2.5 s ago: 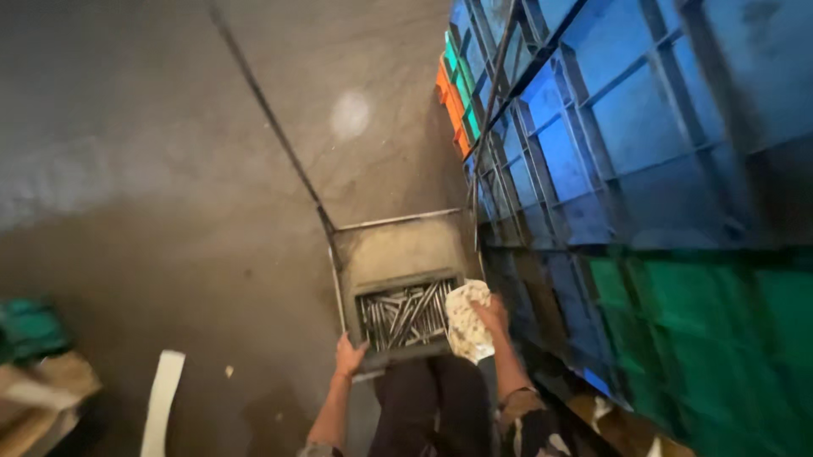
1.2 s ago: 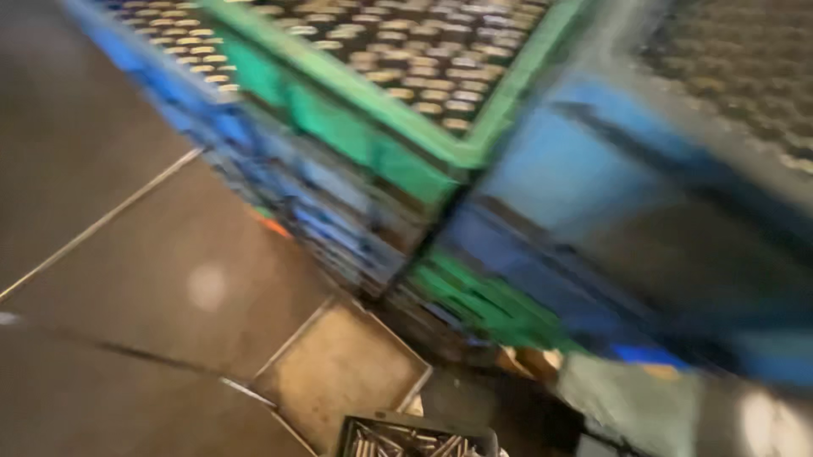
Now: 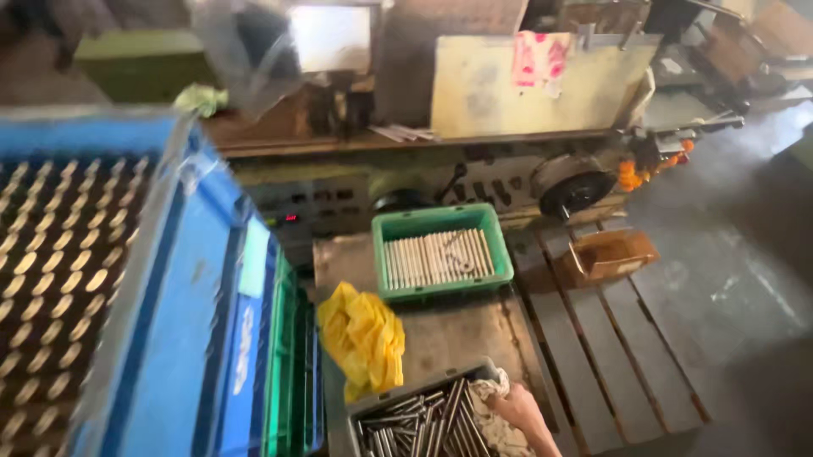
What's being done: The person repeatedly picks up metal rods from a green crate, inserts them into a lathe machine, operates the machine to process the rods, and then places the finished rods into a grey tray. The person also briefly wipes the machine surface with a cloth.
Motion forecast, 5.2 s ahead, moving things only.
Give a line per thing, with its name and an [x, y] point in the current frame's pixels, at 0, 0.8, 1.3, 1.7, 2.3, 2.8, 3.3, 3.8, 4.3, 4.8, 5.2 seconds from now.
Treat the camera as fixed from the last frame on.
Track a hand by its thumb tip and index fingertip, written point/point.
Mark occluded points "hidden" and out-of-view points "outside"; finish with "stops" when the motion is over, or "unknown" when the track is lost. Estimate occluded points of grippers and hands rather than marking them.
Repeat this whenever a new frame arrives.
grey crate of metal rods: [426, 425] [433, 366] [443, 365] [431, 370] stops
white patterned cloth: [498, 416] [503, 326] outside [475, 442] outside [650, 374] [650, 291] [413, 285] [314, 321] stops
left hand: [382, 419]/[365, 416] [396, 371]/[361, 353] [408, 369]/[372, 349] outside/[474, 424] outside [653, 362]/[651, 345] [662, 287]/[659, 268] [410, 292]/[388, 288] [352, 312]/[329, 314] [441, 353]/[417, 345] [436, 358]/[424, 352]
right hand: [485, 387]/[498, 376] [505, 299]/[518, 293] outside outside/[490, 451] outside [657, 393]/[683, 362] [669, 254]/[651, 258] [600, 207]/[604, 215] [462, 240]/[469, 251] [433, 292]/[421, 275] [427, 280]/[427, 278]

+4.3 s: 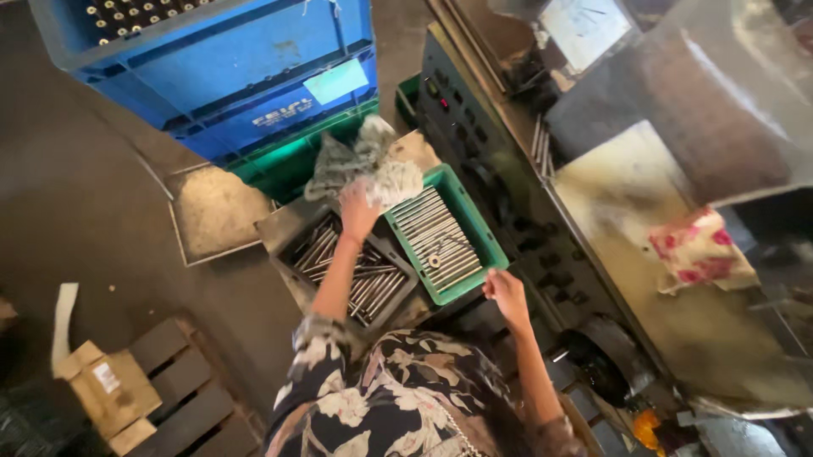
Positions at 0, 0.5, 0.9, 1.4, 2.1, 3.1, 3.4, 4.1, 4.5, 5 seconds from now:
steel rod: hidden hidden hidden [375, 289] [545, 361] [587, 409] [597, 403] [606, 369] [636, 339] [746, 209]
metal ring clamp with screw (lathe dog): [437, 258] [437, 258] [453, 252] [439, 264] [605, 352] [655, 421] [670, 415] [703, 382] [723, 349] [774, 183]
left hand: [381, 195]/[371, 178] [390, 285]/[388, 263] [384, 282]/[386, 271] [387, 274]/[387, 265] [579, 344]/[584, 330] [648, 418]/[638, 409] [668, 420]/[658, 407] [678, 378]/[668, 369] [713, 353]/[699, 346] [812, 186]/[801, 183]
right hand: [490, 266]/[483, 277] [437, 260]/[450, 244] [443, 250]/[446, 249] [444, 263]/[443, 262] [591, 351]/[600, 347] [632, 423]/[643, 416] [639, 418]/[647, 413] [663, 409]/[643, 410] [680, 377]/[657, 385] outside

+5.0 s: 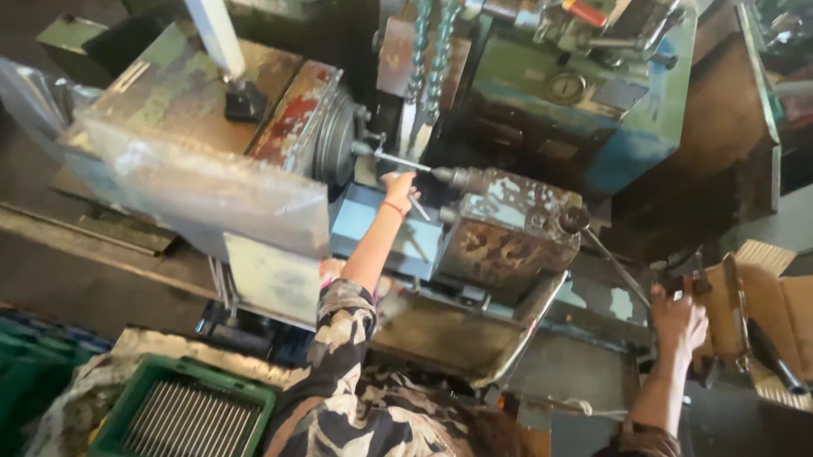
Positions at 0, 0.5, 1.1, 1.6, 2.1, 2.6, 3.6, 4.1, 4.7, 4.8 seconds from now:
steel rod: [409, 198] [400, 196] [398, 176] [400, 169] [407, 164] [402, 159] stops
steel rod: [405, 163] [400, 172] [393, 176] [393, 170] [396, 156] [358, 361] [282, 415] [291, 415] stops
metal ring clamp with screw (lathe dog): [393, 179] [383, 172] [377, 167] [378, 162] [375, 137] [377, 154] stops
metal ring clamp with screw (lathe dog): [379, 152] [378, 155] [371, 168] [370, 164] [373, 141] [366, 334] [275, 385] [281, 385] stops
long metal tailstock lever: [619, 267] [617, 275] [619, 270] [616, 275] [627, 292] stops
black handwheel: [432, 379] [432, 379] [432, 379] [432, 379] [432, 379] [432, 379] [449, 389] stops
left hand: [423, 160]/[418, 161] [399, 158]/[391, 158] [397, 157]/[378, 153] [398, 155]/[377, 150] [399, 135]/[396, 141] [386, 339]/[388, 334] [284, 382]/[284, 392] [291, 384]/[292, 392] [291, 389]/[291, 397] [293, 388]/[294, 398]
right hand: [659, 278]/[670, 295] [662, 304]/[662, 323] [679, 299]/[671, 312] [666, 311]/[663, 328] [598, 403]/[587, 418] [418, 368]/[423, 354] [467, 383]/[455, 373] [481, 388]/[473, 384] [480, 384]/[475, 387] [479, 386]/[473, 391]

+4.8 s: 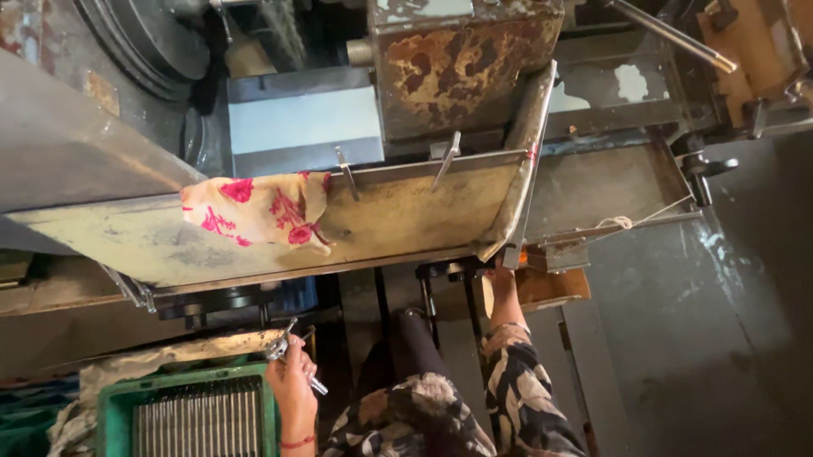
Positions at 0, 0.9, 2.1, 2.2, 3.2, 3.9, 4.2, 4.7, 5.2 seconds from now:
steel rod: [300, 371] [300, 359] [321, 317] [320, 315] [217, 412] outside outside [265, 406] [257, 415]
metal ring clamp with screw (lathe dog): [277, 345] [278, 331] [307, 275] [305, 273] [240, 354] [202, 417] [179, 387] [269, 260] [335, 294]
left hand: [293, 338]/[300, 347] [292, 321]/[298, 328] [322, 265]/[332, 276] [321, 264]/[331, 274] [244, 334]/[251, 359] [191, 385]/[212, 413] [180, 382]/[197, 375] [288, 366]/[280, 355] outside/[235, 456]
right hand: [492, 247]/[487, 254] [479, 244]/[470, 249] [548, 240]/[544, 241] [541, 242]/[538, 242] [292, 317]/[295, 331] [220, 387]/[222, 379] [197, 362]/[198, 357] [298, 252]/[302, 248] [359, 287]/[360, 282]

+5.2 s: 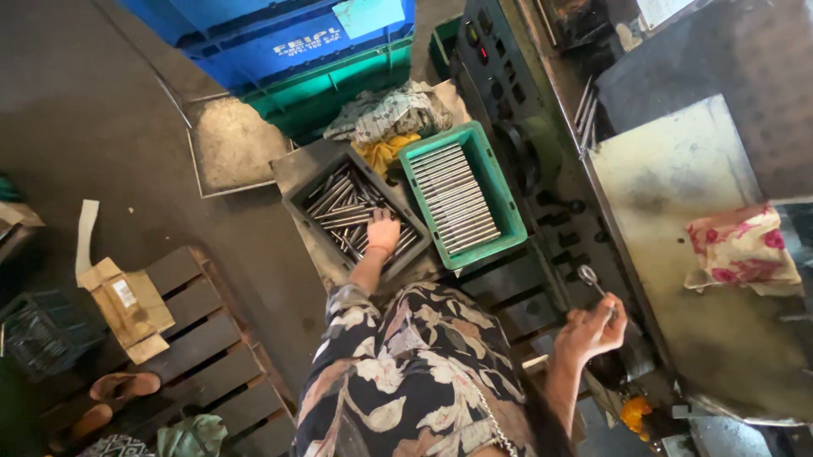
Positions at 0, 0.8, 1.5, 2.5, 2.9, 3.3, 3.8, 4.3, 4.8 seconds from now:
steel rod: hidden [384, 240] [552, 322] [574, 342] [580, 377] [589, 413] [593, 410] [487, 297] [474, 245]
metal ring clamp with screw (lathe dog): [589, 278] [531, 293] [599, 317] [599, 332] [604, 363] [637, 402] [626, 396] [508, 267] [490, 218]
left hand: [399, 218]/[400, 214] [399, 231]/[404, 226] [592, 324]/[605, 312] [622, 362]/[616, 349] [629, 399]/[623, 382] [650, 418]/[644, 407] [653, 428]/[642, 418] [514, 262]/[496, 270] [498, 205]/[479, 219]
right hand: [610, 300]/[608, 297] [545, 315]/[548, 308] [612, 351]/[618, 343] [608, 363]/[613, 355] [618, 402]/[616, 375] [636, 453]/[614, 435] [626, 435]/[598, 432] [561, 372]/[558, 394] [589, 336]/[584, 355]

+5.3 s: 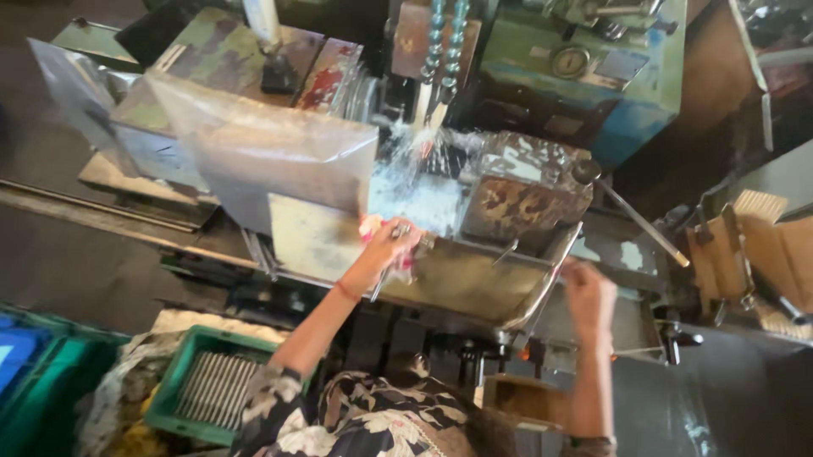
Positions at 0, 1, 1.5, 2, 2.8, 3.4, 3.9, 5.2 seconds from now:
steel rod: hidden hidden hidden [415, 144] [425, 152] [412, 146] [412, 145] [303, 316]
steel rod: [386, 267] [416, 179] [419, 181] [423, 167] [427, 151] [418, 145] [418, 143] [425, 129]
metal ring clamp with screw (lathe dog): hidden hidden hidden [394, 137] [401, 139] [391, 141] [390, 140] [305, 299]
metal ring clamp with screw (lathe dog): [401, 231] [404, 156] [406, 156] [410, 151] [408, 135] [397, 136] [397, 135] hidden
left hand: [415, 236]/[414, 234] [416, 135]/[409, 139] [418, 138]/[413, 138] [420, 134]/[413, 131] [429, 129]/[412, 128] [413, 125]/[394, 127] [414, 121]/[395, 123] [318, 293]/[312, 305]
right hand: [568, 263]/[573, 277] [677, 241]/[672, 262] [683, 242]/[676, 262] [678, 253]/[673, 270] [695, 244]/[686, 259] [680, 255]/[675, 274] [671, 258]/[680, 254] [517, 237]/[534, 241]

